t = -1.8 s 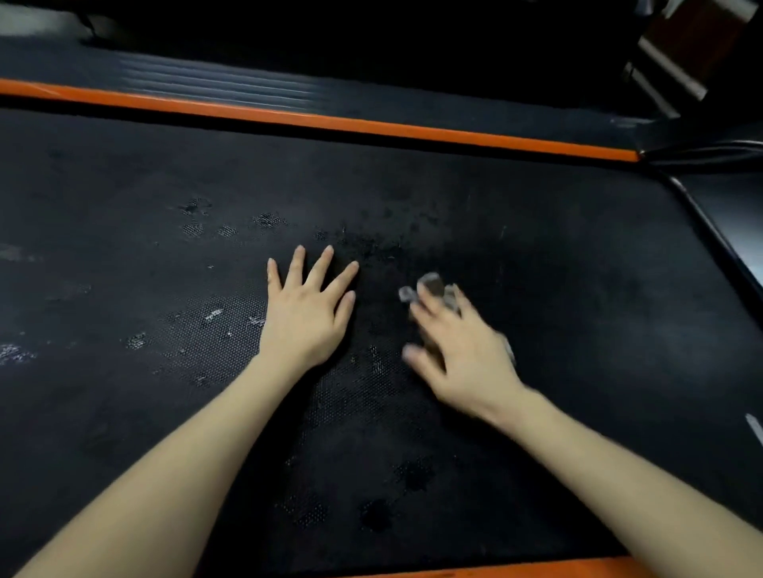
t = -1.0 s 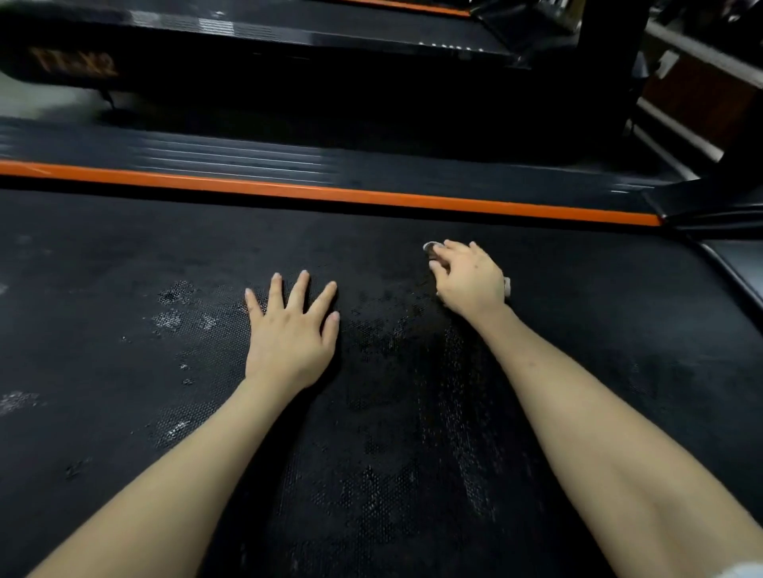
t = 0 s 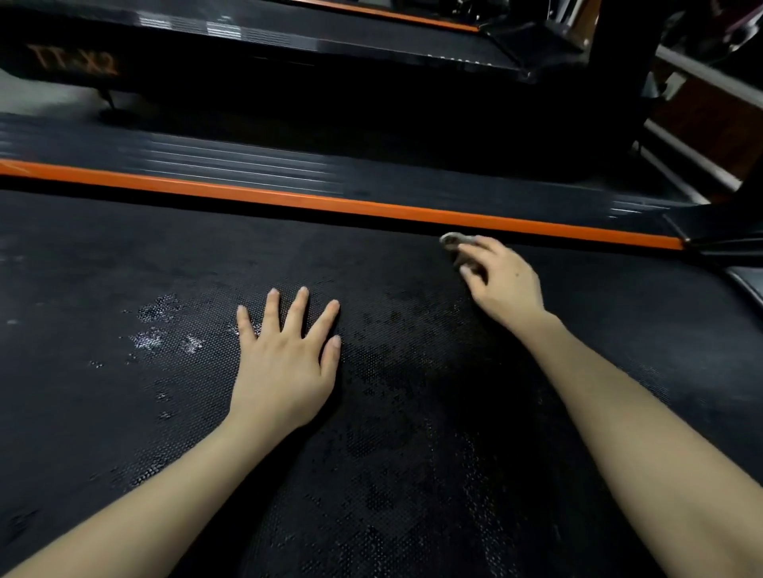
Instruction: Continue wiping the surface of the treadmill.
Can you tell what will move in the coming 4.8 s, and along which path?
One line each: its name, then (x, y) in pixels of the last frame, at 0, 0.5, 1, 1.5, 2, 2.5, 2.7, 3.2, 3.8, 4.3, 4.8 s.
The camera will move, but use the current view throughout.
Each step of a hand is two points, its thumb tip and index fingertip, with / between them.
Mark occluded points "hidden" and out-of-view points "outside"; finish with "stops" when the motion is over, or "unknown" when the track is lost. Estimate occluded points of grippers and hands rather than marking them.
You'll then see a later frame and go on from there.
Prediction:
brown cloth with gray trim: (469, 259) (459, 248) (416, 315) (407, 251) (406, 295) (473, 396) (460, 426) outside outside outside (373, 389)
left hand: (338, 336)/(331, 302) (336, 337)/(331, 305) (340, 336)/(333, 303) (338, 338)/(332, 303) (334, 333)/(332, 297) (332, 344)/(330, 305) (300, 446)/(305, 389) (266, 529)/(280, 451) (259, 521)/(278, 451) (246, 510)/(272, 445) (245, 394)/(254, 349)
right hand: (462, 267)/(458, 246) (448, 257)/(440, 241) (388, 336)/(396, 277) (393, 249)/(394, 236) (396, 300)/(390, 284) (453, 413)/(442, 384) (427, 455)/(423, 425) outside outside outside (339, 378)/(338, 354)

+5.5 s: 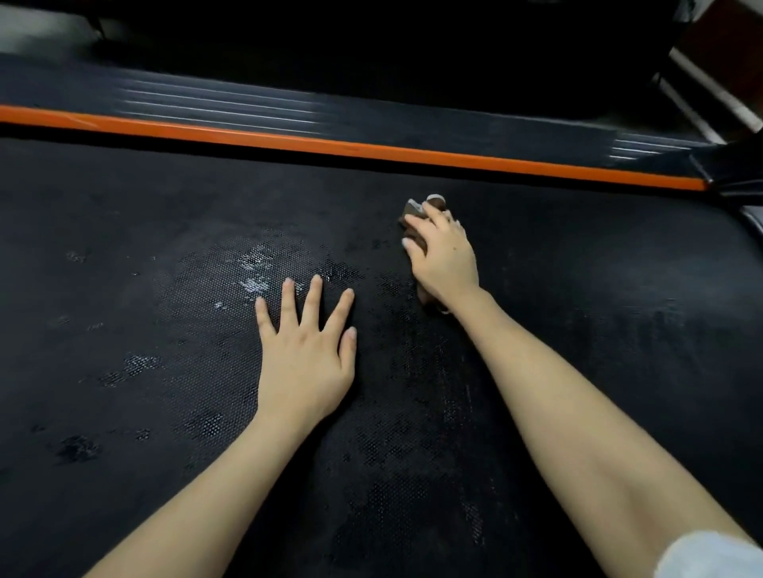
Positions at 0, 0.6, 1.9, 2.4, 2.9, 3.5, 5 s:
brown cloth with gray trim: (427, 248) (440, 289) (378, 213) (381, 214) (385, 272) (431, 394) (465, 393)
left hand: (350, 328)/(343, 295) (351, 318)/(342, 288) (331, 271)/(327, 241) (332, 272)/(328, 242) (332, 272)/(327, 241) (329, 269)/(326, 239) (255, 455)/(252, 401)
right hand: (406, 239)/(408, 217) (421, 283)/(417, 261) (355, 199)/(352, 185) (355, 190)/(356, 178) (365, 292)/(358, 270) (419, 421)/(405, 386) (435, 369)/(436, 346)

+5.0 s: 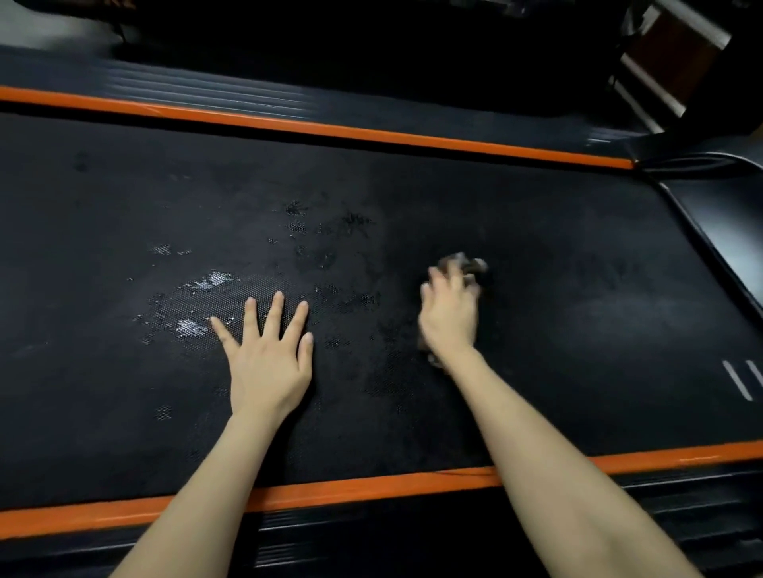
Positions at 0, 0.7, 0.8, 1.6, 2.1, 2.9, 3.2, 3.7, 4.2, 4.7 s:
brown cloth with gray trim: (451, 300) (413, 290) (411, 289) (384, 239) (414, 257) (341, 230) (387, 201) (379, 187) (374, 182) (384, 326)
left hand: (309, 333)/(300, 308) (297, 297)/(285, 275) (280, 274)/(266, 250) (276, 273)/(262, 251) (276, 273)/(263, 251) (285, 225)/(278, 206) (286, 225)/(279, 208) (285, 226)/(279, 212) (284, 226)/(279, 209) (282, 228)/(278, 206)
right hand: (429, 281)/(429, 272) (392, 275)/(395, 256) (389, 270)/(391, 251) (367, 225)/(371, 215) (394, 245)/(393, 232) (320, 223)/(317, 222) (376, 184)/(375, 173) (370, 163)/(372, 153) (363, 168)/(359, 153) (378, 336)/(363, 319)

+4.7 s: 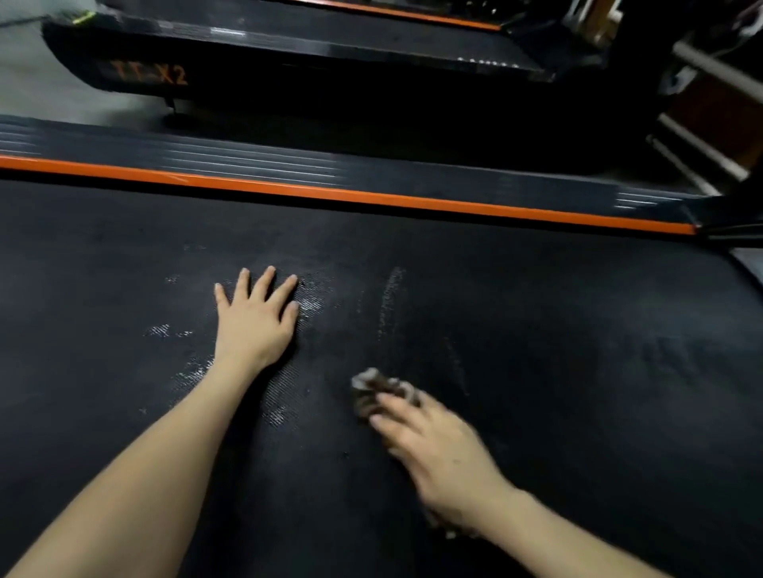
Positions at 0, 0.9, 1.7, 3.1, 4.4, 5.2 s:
brown cloth with gray trim: (405, 429) (510, 460) (334, 561) (307, 513) (354, 313) (319, 306)
left hand: (294, 303)/(292, 276) (312, 408)/(304, 369) (153, 450)/(143, 401) (203, 381)/(218, 340) (225, 316)/(231, 286) (225, 316)/(232, 292)
right hand: (396, 446)/(380, 420) (482, 462)/(470, 433) (314, 539)/(294, 430) (259, 516)/(275, 471) (336, 280)/(350, 285) (292, 282)/(304, 268)

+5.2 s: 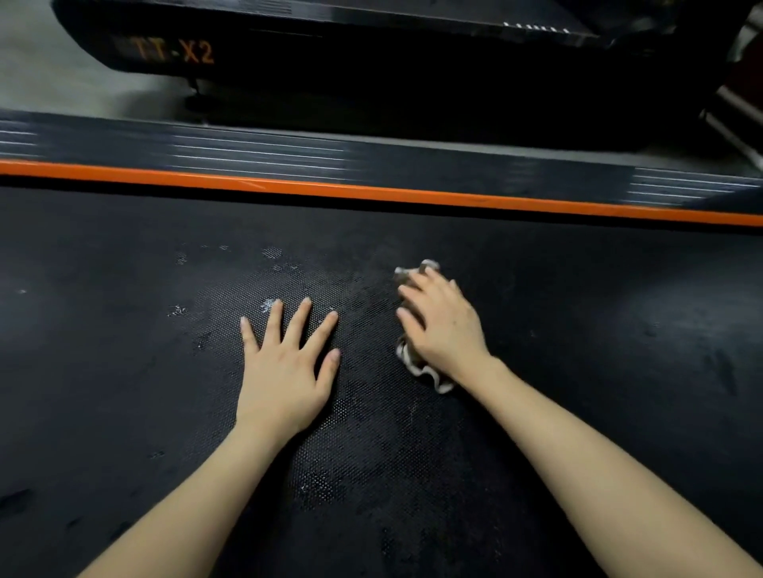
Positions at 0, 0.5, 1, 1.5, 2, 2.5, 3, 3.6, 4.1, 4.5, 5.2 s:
brown cloth with gray trim: (424, 328) (403, 336) (372, 271) (394, 289) (432, 393) (420, 485) (521, 576) (507, 566) (367, 568) (370, 503) (339, 508)
left hand: (337, 348)/(331, 316) (336, 350)/(330, 319) (336, 349)/(330, 318) (337, 349)/(332, 315) (336, 350)/(331, 311) (272, 501)/(275, 438) (257, 535)/(260, 464) (253, 539)/(259, 458) (245, 548)/(253, 468) (247, 544)/(253, 474) (253, 392)/(247, 347)
right hand: (401, 305)/(404, 284) (388, 316)/(386, 301) (357, 245)/(359, 233) (383, 280)/(384, 272) (408, 387)/(410, 371) (384, 490)/(391, 453) (491, 559)/(500, 515) (467, 535)/(475, 490) outside/(332, 518) (337, 505)/(343, 454) (310, 570)/(307, 504)

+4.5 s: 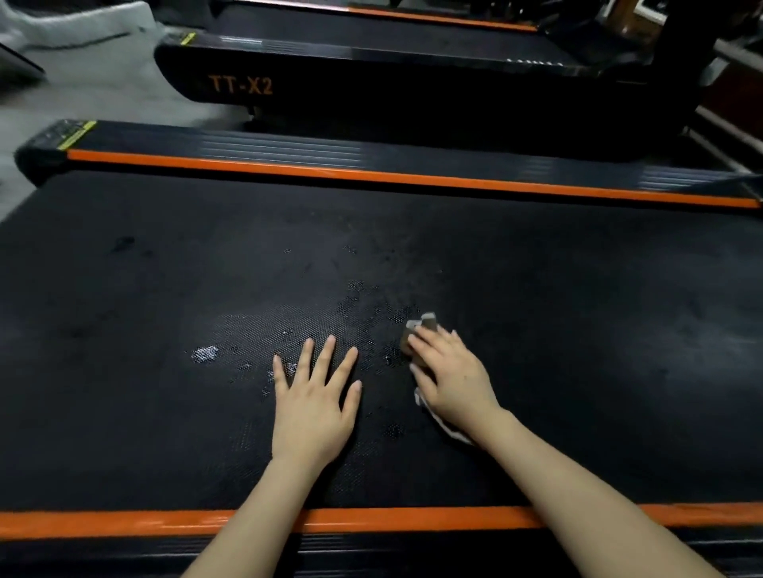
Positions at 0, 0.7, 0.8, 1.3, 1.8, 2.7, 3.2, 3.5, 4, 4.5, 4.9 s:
brown cloth with gray trim: (432, 373) (411, 372) (412, 351) (390, 326) (411, 298) (380, 274) (392, 243) (428, 238) (353, 217) (395, 219) (417, 335)
left hand: (358, 379)/(351, 351) (348, 300)/(339, 275) (347, 301)/(339, 274) (347, 299)/(340, 274) (349, 300)/(340, 274) (334, 275)/(325, 252) stops
right hand: (413, 363)/(411, 340) (399, 397)/(391, 366) (397, 359)/(391, 340) (379, 347)/(375, 324) (386, 318)/(400, 265) (363, 267)/(371, 261) (379, 233)/(387, 237) (422, 229)/(423, 220) (343, 205)/(347, 206) (385, 208)/(388, 214) (413, 338)/(405, 322)

